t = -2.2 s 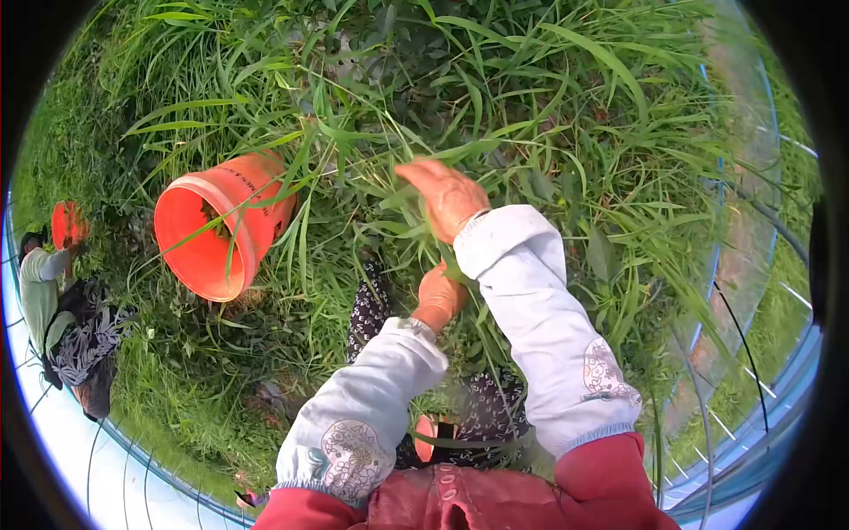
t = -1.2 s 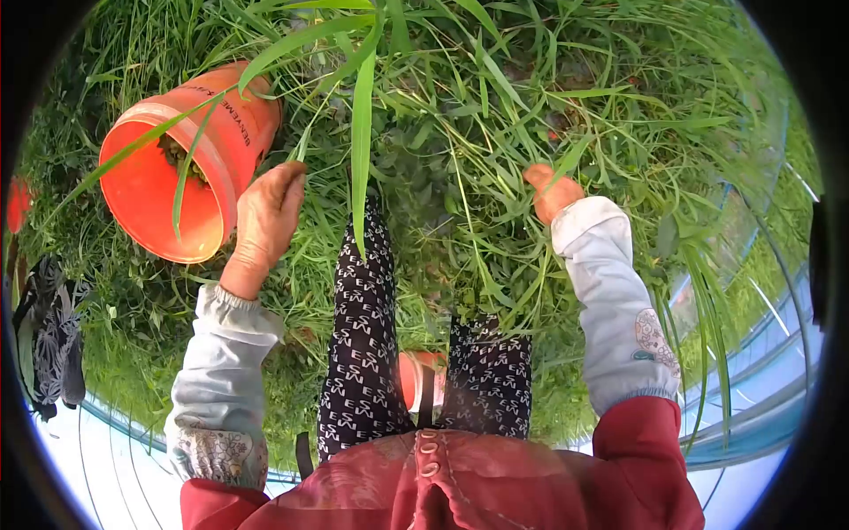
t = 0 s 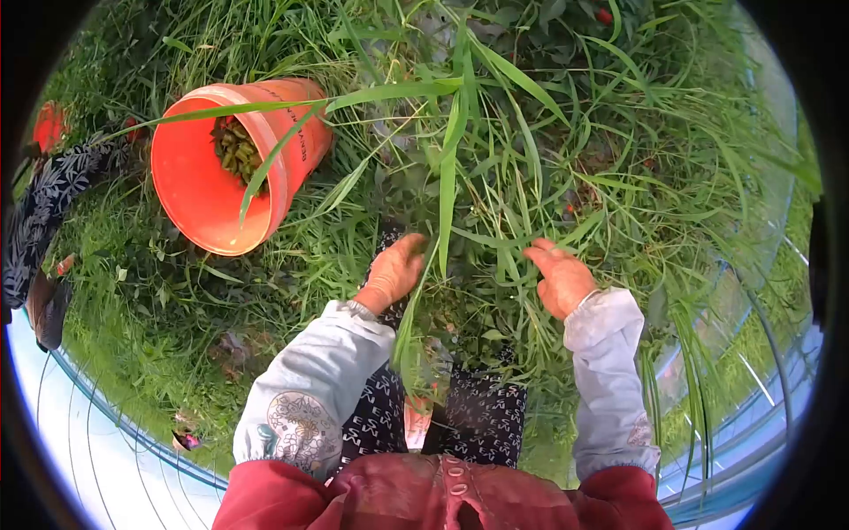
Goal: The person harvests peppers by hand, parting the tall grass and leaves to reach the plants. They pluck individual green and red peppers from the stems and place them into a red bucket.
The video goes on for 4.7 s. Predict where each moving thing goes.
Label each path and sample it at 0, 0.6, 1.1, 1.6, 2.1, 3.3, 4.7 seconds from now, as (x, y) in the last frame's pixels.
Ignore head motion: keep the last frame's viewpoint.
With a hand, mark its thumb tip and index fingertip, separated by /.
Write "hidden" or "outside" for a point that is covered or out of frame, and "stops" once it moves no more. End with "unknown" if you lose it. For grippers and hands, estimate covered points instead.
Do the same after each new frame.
red plastic bucket: (239, 162) (234, 165) (241, 164) (239, 156) (196, 63) outside outside
left hand: (416, 256)/(417, 239) (234, 240)/(253, 236) (249, 238)/(255, 229) (250, 229)/(252, 219) (154, 130)/(163, 128) outside outside
right hand: (544, 280)/(527, 253) (267, 235)/(258, 202) (456, 188)/(451, 168) (511, 240)/(507, 226) (508, 144)/(496, 140) (458, 57)/(446, 51) outside

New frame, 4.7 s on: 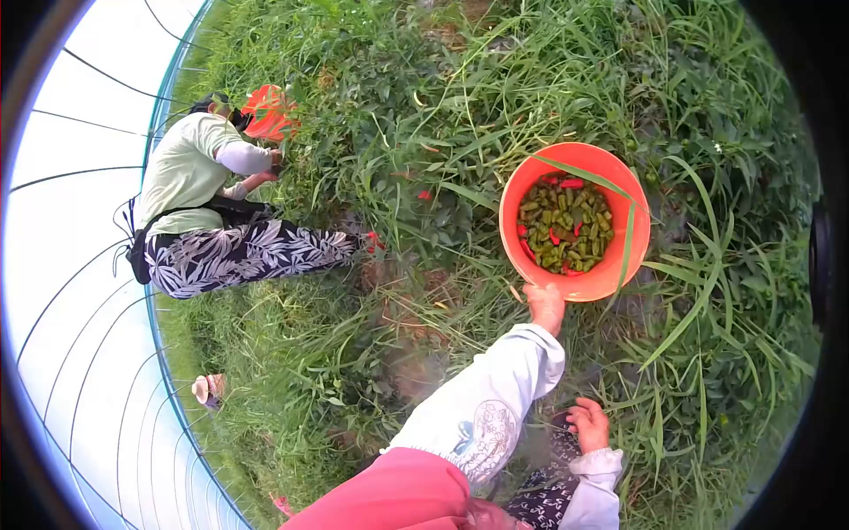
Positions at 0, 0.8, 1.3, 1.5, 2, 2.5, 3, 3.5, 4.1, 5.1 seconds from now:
red plastic bucket: (574, 221) (557, 212) (578, 225) stops
left hand: (545, 285)/(538, 279) (545, 276)/(550, 282) (587, 319)/(572, 326) (633, 417)/(628, 409) (700, 408)/(700, 404) (656, 440)/(666, 437) (641, 454)/(648, 447) (637, 457)/(638, 452) (641, 410)/(635, 409) (666, 404)/(665, 402)
right hand: (577, 414)/(578, 401) (578, 428)/(582, 418) (715, 426)/(720, 419) (713, 436)/(723, 423) (650, 454)/(662, 447) (652, 454)/(662, 445) (673, 415)/(662, 415) (662, 425)/(660, 426) (664, 440)/(669, 443) (659, 393)/(654, 387)

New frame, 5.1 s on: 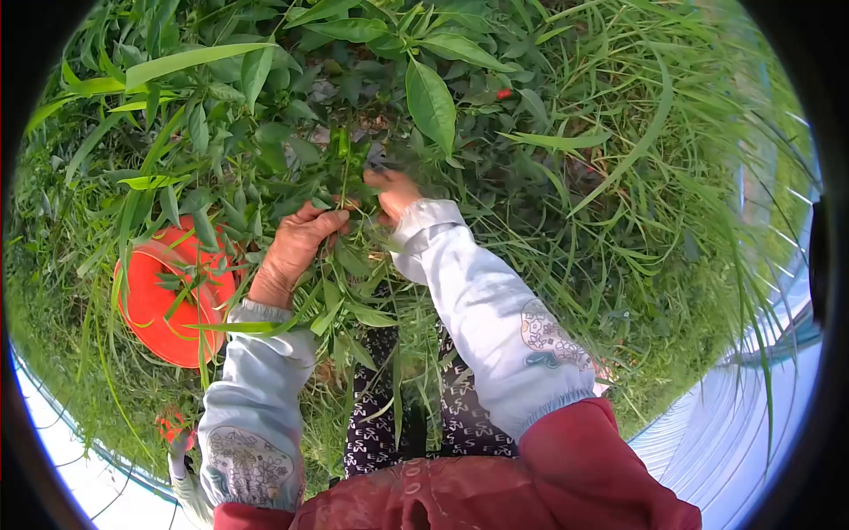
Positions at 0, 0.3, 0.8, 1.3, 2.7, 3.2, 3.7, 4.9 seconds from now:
handful of green peppers: hidden hidden (408, 189) hidden (388, 197) (390, 203) (392, 202) hidden
left hand: (341, 216)/(349, 205) (351, 219)/(355, 207) (374, 239)/(372, 230) (358, 235)/(360, 230) (366, 240)/(354, 233) (356, 155)/(349, 152) (347, 194)/(345, 192) (381, 168)/(387, 149)
right hand: (367, 183)/(366, 180) (364, 146)/(353, 154) (381, 186)/(390, 185) (373, 165)/(371, 164) (368, 213)/(371, 199) stops

